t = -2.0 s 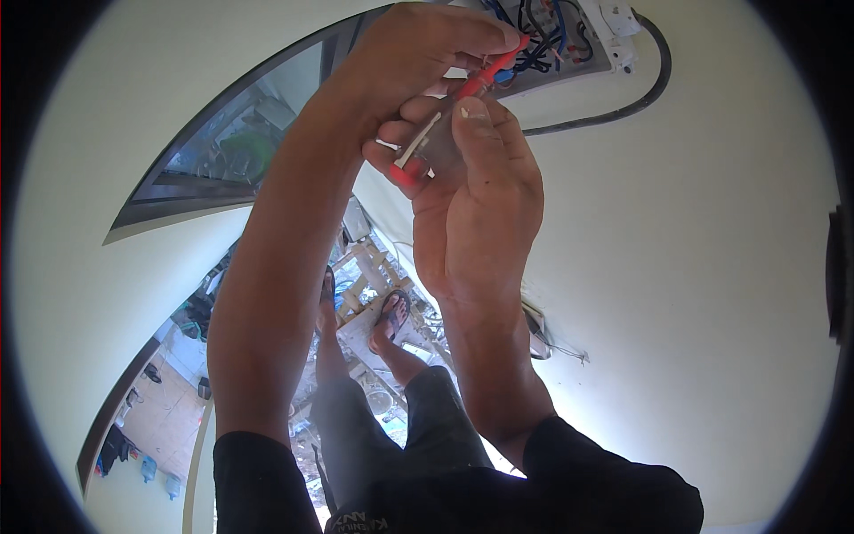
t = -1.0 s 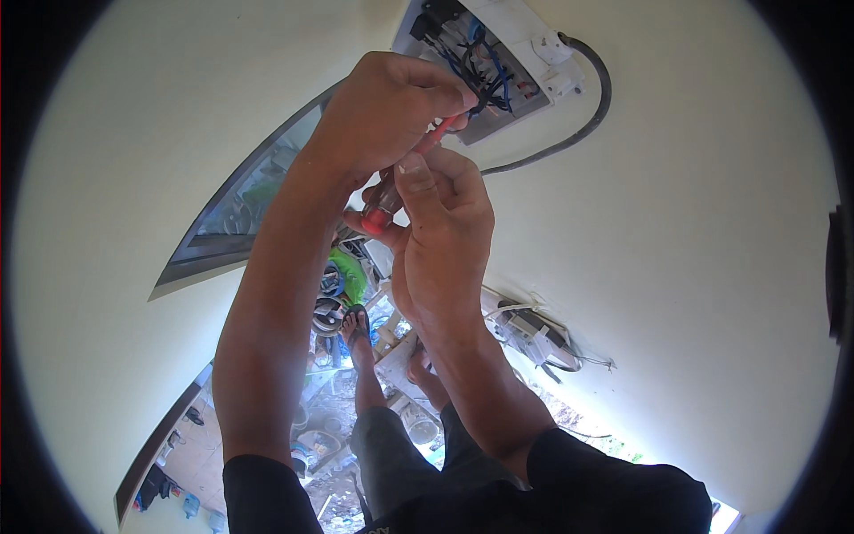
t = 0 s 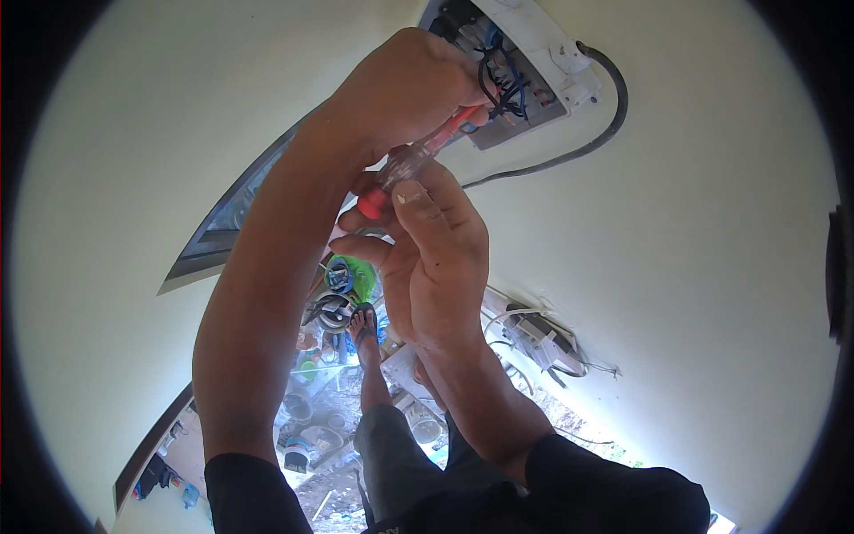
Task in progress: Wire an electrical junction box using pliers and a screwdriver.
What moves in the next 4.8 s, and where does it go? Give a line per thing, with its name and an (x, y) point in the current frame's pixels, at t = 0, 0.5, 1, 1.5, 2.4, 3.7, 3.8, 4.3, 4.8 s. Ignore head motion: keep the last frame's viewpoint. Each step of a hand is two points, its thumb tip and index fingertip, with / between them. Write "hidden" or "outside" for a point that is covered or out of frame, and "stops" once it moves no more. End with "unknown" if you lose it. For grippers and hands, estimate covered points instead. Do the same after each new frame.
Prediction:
red tester screwdriver with clear handle: (430, 147) (425, 133) (425, 133) (435, 136) (426, 143) (404, 141) (409, 140) (413, 140) (419, 133)
black wire with stripped end: (482, 75) (471, 87) (464, 78) (474, 78) (469, 81) (456, 62) stops
left hand: (486, 95)/(480, 99) (487, 105)/(462, 109) (478, 105)/(461, 105) (482, 100)/(468, 100) (462, 109)/(450, 100) (487, 107)/(456, 100) (477, 102)/(445, 98) (479, 106)/(449, 96) (470, 76)/(462, 93)
right hand: (424, 178)/(397, 153) (398, 164)/(384, 146) (406, 165)/(385, 133) (406, 163)/(388, 135) (390, 171)/(382, 144) (342, 188)/(347, 164) (345, 182)/(348, 161) (365, 178)/(367, 147) (390, 180)/(360, 156)

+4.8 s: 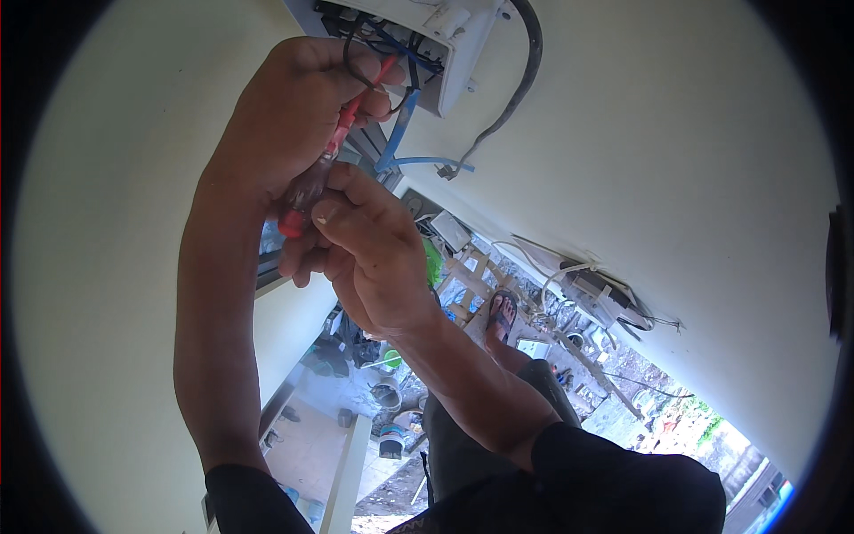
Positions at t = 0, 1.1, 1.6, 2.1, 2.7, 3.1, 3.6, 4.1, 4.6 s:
red tester screwdriver with clear handle: (338, 139) (471, 295) (493, 285) (505, 279) (496, 287) (500, 285) (502, 288) (579, 210) (521, 96)
thin blue wire: (394, 43) (394, 43) (394, 43) (404, 37) (375, 38) (383, 35) (389, 15) (367, 55) (383, 57)
black wire with stripped end: (347, 53) (362, 63) (362, 61) (367, 58) (309, 55) (320, 57) (328, 40) (315, 71) (340, 69)
left hand: (372, 59)/(385, 75) (417, 84)/(411, 74) (398, 126)/(414, 116) (421, 68)/(426, 68) (395, 47)/(384, 36) (407, 46)/(398, 35) (393, 32)/(384, 18) (389, 74)/(387, 59) (397, 89)/(402, 69)
right hand: (316, 197)/(297, 180) (451, 356)/(446, 330) (472, 345)/(466, 319) (481, 340)/(476, 311) (474, 348)/(471, 321) (477, 346)/(476, 317) (479, 349)/(476, 320) (486, 217)/(485, 205) (422, 112)/(423, 115)

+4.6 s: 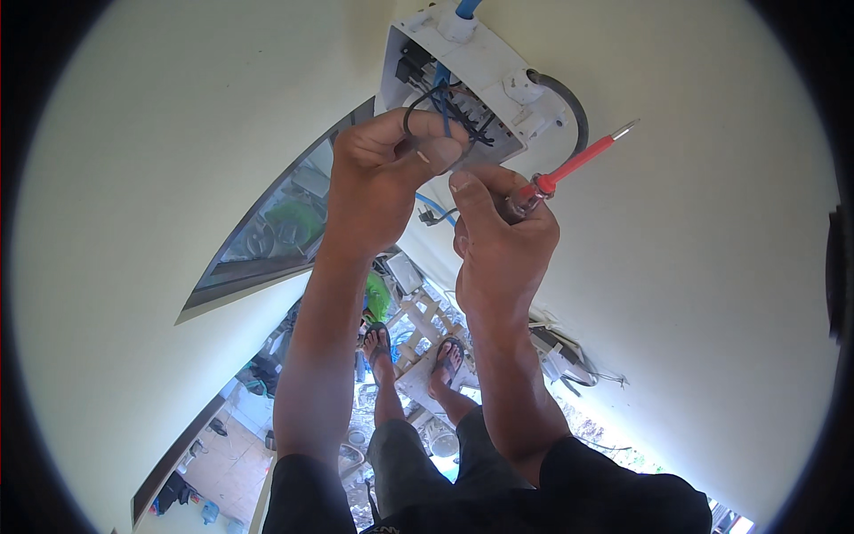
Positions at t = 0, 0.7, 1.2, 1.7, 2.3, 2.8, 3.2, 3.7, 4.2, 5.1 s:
red tester screwdriver with clear handle: (547, 183) (555, 185) (549, 173) (544, 281) (535, 301) (530, 304) (530, 306) (478, 280) (420, 197) (421, 182)
thin blue wire: (444, 115) (439, 115) (427, 103) (461, 103) (457, 101) (462, 97) (468, 98) (468, 93) (462, 96) hidden
black wire with stripped end: (407, 113) (392, 106) (383, 98) (422, 112) (417, 113) (428, 112) (441, 114) (447, 112) (421, 88) hidden
left hand: (450, 148)/(458, 132) (452, 137)/(449, 120) (448, 132)/(443, 117) (469, 123)/(466, 110) (465, 116)/(460, 110) (452, 115)/(460, 111) (453, 112)/(465, 107) (453, 115)/(469, 110) (447, 107)/(458, 100) (446, 95)/(450, 86)
right hand: (464, 175)/(461, 177) (465, 159)/(468, 160) (472, 148)/(469, 146) (477, 261)/(471, 256) (471, 288)/(467, 282) (468, 294)/(463, 290) (469, 296)/(465, 292) (465, 305)/(453, 298) (412, 245)/(404, 225) (389, 230)/(393, 220)

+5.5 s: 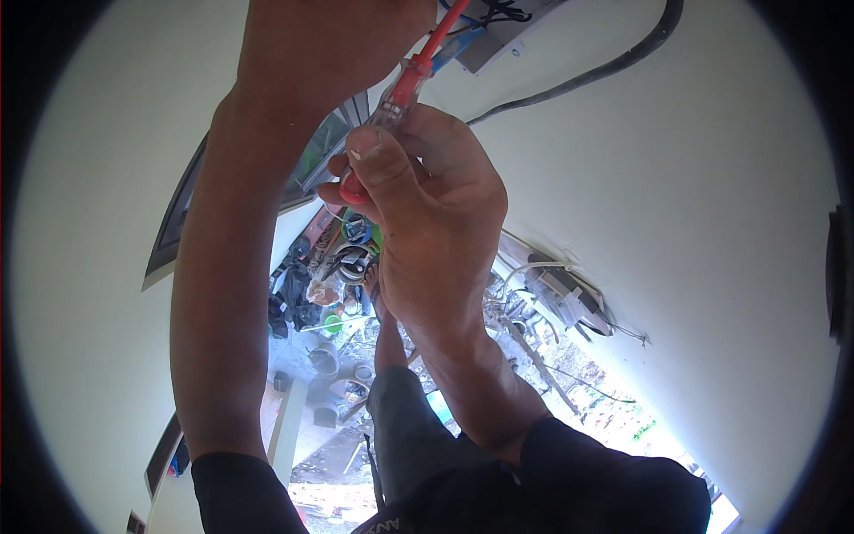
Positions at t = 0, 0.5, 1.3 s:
red tester screwdriver with clear handle: (415, 72) (403, 59) (378, 47)
right hand: (356, 135)/(371, 124) (324, 102)/(332, 119) (350, 90)/(329, 97)

